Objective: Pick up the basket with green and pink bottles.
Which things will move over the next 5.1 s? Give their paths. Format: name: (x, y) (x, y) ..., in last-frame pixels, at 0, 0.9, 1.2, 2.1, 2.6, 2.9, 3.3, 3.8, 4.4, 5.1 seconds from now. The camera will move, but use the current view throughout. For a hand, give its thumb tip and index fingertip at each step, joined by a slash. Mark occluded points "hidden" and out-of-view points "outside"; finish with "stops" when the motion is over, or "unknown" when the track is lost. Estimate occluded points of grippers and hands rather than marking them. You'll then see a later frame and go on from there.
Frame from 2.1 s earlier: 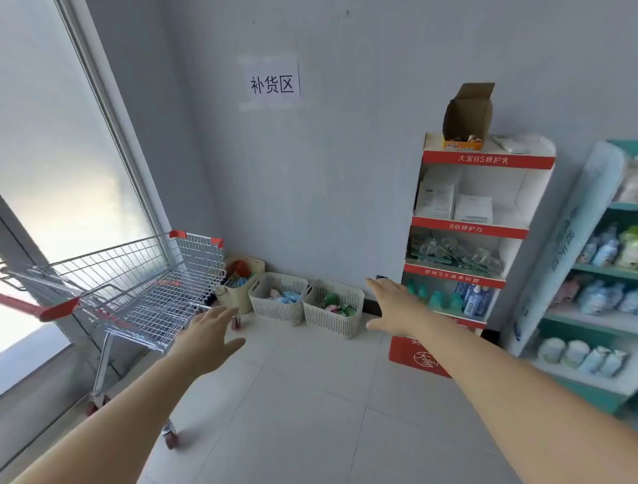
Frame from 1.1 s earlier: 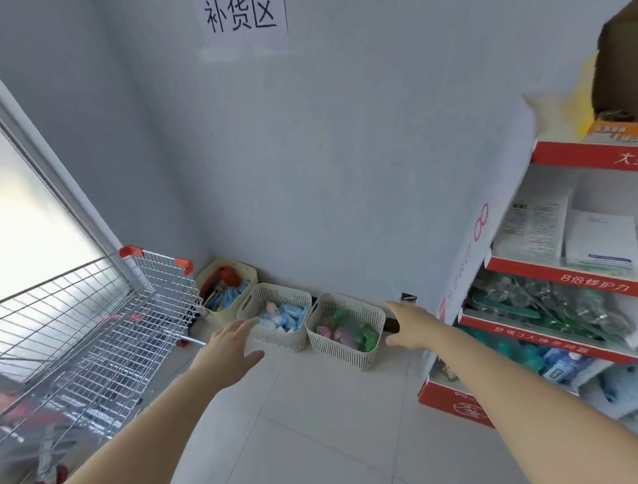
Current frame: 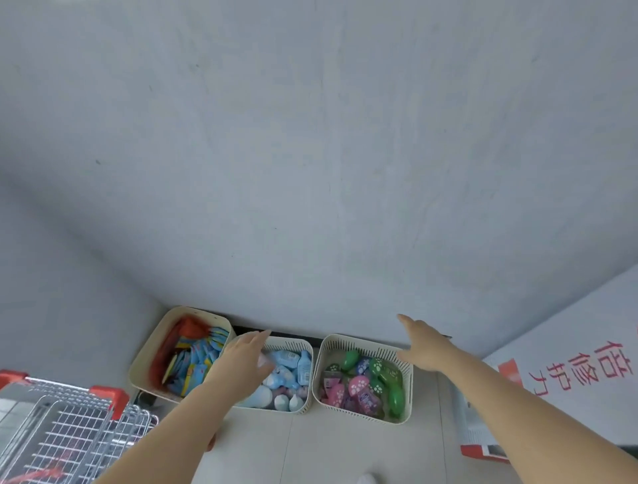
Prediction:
white basket with green and pink bottles: (363, 380) (363, 380) (363, 380) (362, 386) (363, 384) (373, 384) (391, 388) (407, 392) (425, 451) outside
left hand: (274, 358)/(269, 325) (311, 338)/(310, 322) (324, 349)/(320, 334) (329, 357)/(322, 360) (330, 347)/(326, 353) (334, 336)/(330, 345) (344, 324)/(333, 336) (357, 309)/(338, 318) (396, 332)/(379, 336) outside
right hand: (396, 351)/(398, 310) (388, 362)/(407, 344) (392, 379)/(413, 366) (397, 380)/(404, 385) (409, 380)/(412, 383) (432, 383)/(437, 398) (470, 388)/(474, 408) (496, 401)/(504, 422) outside outside

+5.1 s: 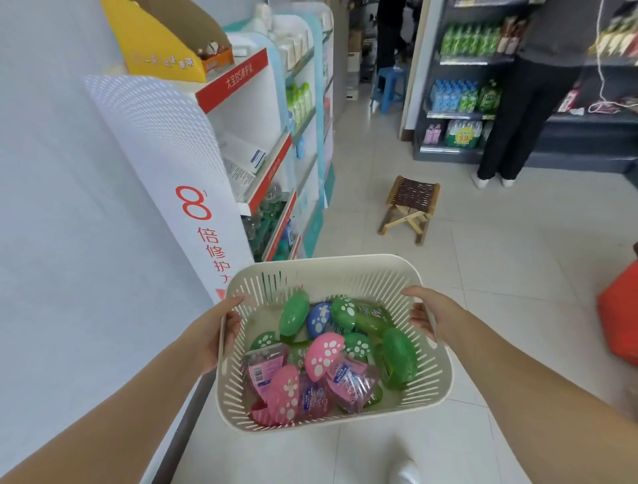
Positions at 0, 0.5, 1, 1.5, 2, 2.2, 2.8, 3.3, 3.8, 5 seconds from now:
white basket with green and pink bottles: (333, 343) (406, 270) (419, 219) (401, 168) (398, 133) (398, 124) (377, 117) (370, 100) (375, 100) (365, 150)
left hand: (247, 298)/(238, 315) (323, 243)/(323, 255) (346, 201)/(345, 210) (345, 158)/(343, 162) (349, 128)/(350, 132) (350, 125)/(353, 127) (339, 121)/(340, 121) (338, 102)/(338, 101) (348, 97)/(350, 96) (344, 146)/(343, 148)
right hand: (398, 295)/(410, 307) (450, 234)/(464, 241) (455, 193)/(466, 202) (431, 152)/(439, 159) (416, 118)/(422, 123) (409, 109)/(416, 113) (387, 106)/(393, 108) (384, 94)/(389, 95) (391, 98)/(395, 99) (386, 148)/(385, 150)

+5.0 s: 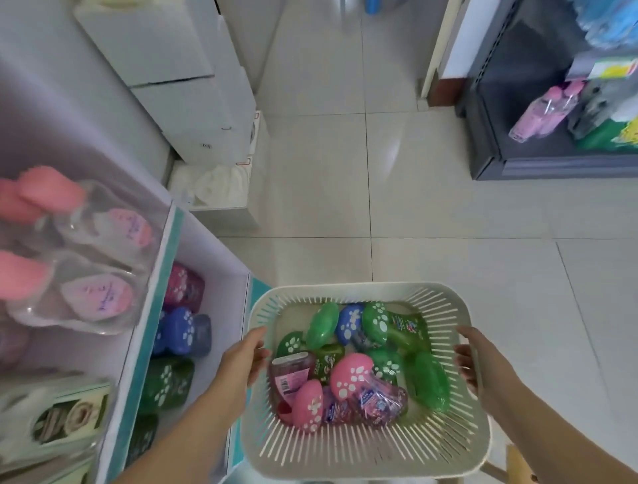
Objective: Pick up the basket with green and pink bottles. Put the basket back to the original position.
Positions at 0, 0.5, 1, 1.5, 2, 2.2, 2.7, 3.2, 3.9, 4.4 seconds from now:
white basket with green and pink bottles: (365, 379) (345, 355) (341, 346) (344, 349) (344, 349) (344, 349) (344, 349) hidden hidden hidden
left hand: (265, 328)/(266, 343) (280, 326)/(278, 335) (278, 324)/(273, 328) (288, 331)/(270, 311) unknown
right hand: (455, 330)/(456, 350) (406, 323)/(407, 334) (400, 332)/(411, 334) (387, 323)/(396, 296) unknown

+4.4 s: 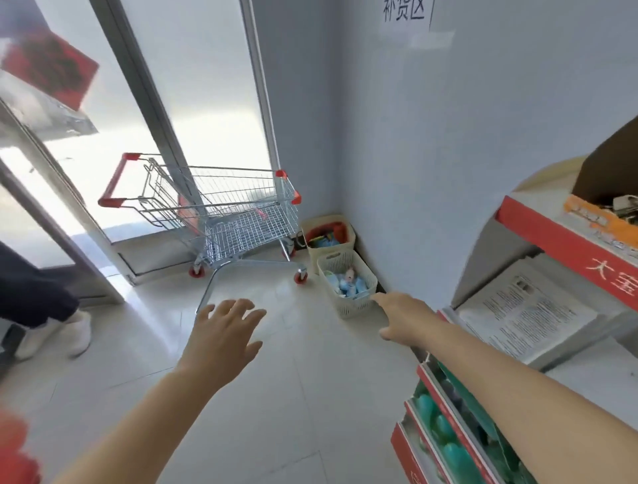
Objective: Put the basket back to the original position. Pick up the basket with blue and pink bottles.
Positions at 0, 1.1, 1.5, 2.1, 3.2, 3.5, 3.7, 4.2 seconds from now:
left hand: (249, 366)/(253, 328) (263, 193)/(268, 181) (285, 178)/(291, 169) (313, 178)/(323, 172) (328, 259)/(330, 252) (335, 262)/(332, 256) (337, 260)/(335, 258) (340, 254)/(335, 255)
right hand: (382, 327)/(373, 298) (329, 210)/(330, 203) (337, 188)/(341, 182) (350, 187)/(361, 183) (355, 281)/(366, 286) (354, 289)/(358, 293) (358, 288)/(360, 291) (365, 284)/(360, 288)

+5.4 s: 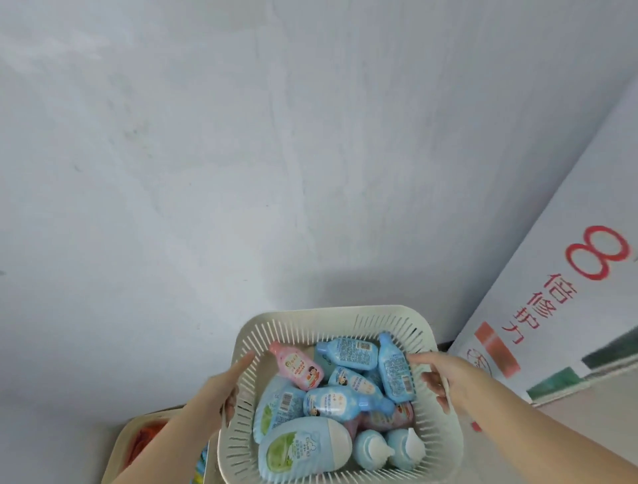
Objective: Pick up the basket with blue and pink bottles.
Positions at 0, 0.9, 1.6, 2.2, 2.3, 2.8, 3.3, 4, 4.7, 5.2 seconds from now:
white basket with blue and pink bottles: (339, 401) (439, 472) outside outside outside outside outside outside outside outside
left hand: (257, 354)/(236, 386) (381, 365)/(344, 366) outside outside outside outside outside outside outside outside
right hand: (403, 362)/(421, 367) outside outside outside outside outside outside outside outside outside

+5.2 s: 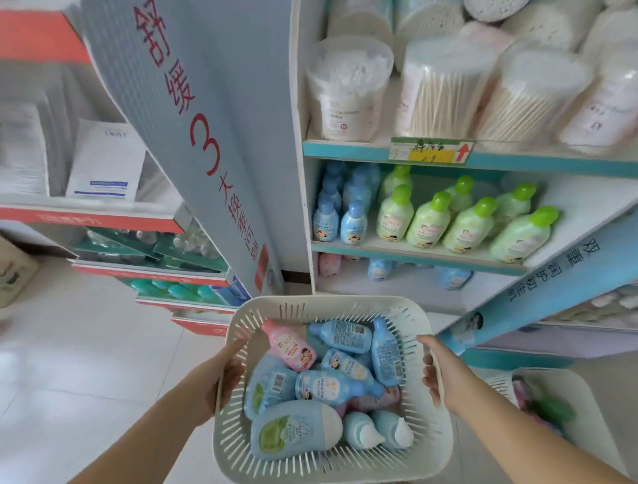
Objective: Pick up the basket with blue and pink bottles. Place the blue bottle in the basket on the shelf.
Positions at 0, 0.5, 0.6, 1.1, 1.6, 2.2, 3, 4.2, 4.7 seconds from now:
white basket with blue and pink bottles: (333, 389) (293, 380) (294, 377) (307, 371) (326, 393) (335, 397) (337, 398) stops
left hand: (250, 338)/(238, 364) (208, 334)/(191, 357) (208, 332)/(193, 354) (236, 340)/(231, 365) (272, 365)/(276, 381) (295, 376)/(298, 389) (310, 381)/(297, 374) (336, 388)/(334, 380) (329, 375)/(326, 367)
right hand: (413, 337)/(426, 361) (365, 324)/(375, 345) (364, 322)/(374, 341) (367, 326)/(382, 339) (375, 353)/(386, 364) (375, 378)/(381, 384) (373, 382)/(375, 382) (368, 392)/(368, 384) (362, 398)/(363, 386)

